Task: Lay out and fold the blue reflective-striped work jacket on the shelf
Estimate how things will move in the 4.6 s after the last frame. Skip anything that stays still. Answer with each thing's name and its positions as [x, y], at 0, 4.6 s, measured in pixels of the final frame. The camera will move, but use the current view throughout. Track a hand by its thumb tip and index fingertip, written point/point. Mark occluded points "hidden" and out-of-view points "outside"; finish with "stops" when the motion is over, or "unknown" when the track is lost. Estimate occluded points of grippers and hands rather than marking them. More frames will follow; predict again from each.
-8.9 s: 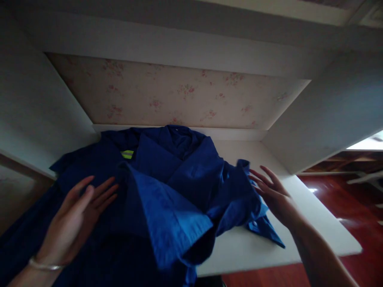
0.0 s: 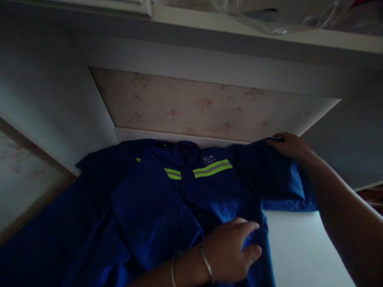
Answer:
left hand: [262, 255]/[259, 224] [173, 249]/[178, 246]
right hand: [265, 141]/[273, 138] [187, 253]/[184, 258]

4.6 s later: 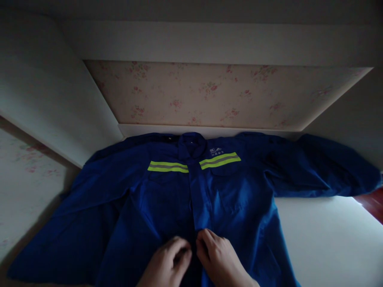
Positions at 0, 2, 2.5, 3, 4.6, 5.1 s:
right hand: [202, 241]/[199, 246] [194, 239]/[194, 245] [194, 239]/[193, 244] [201, 230]/[197, 228] unknown

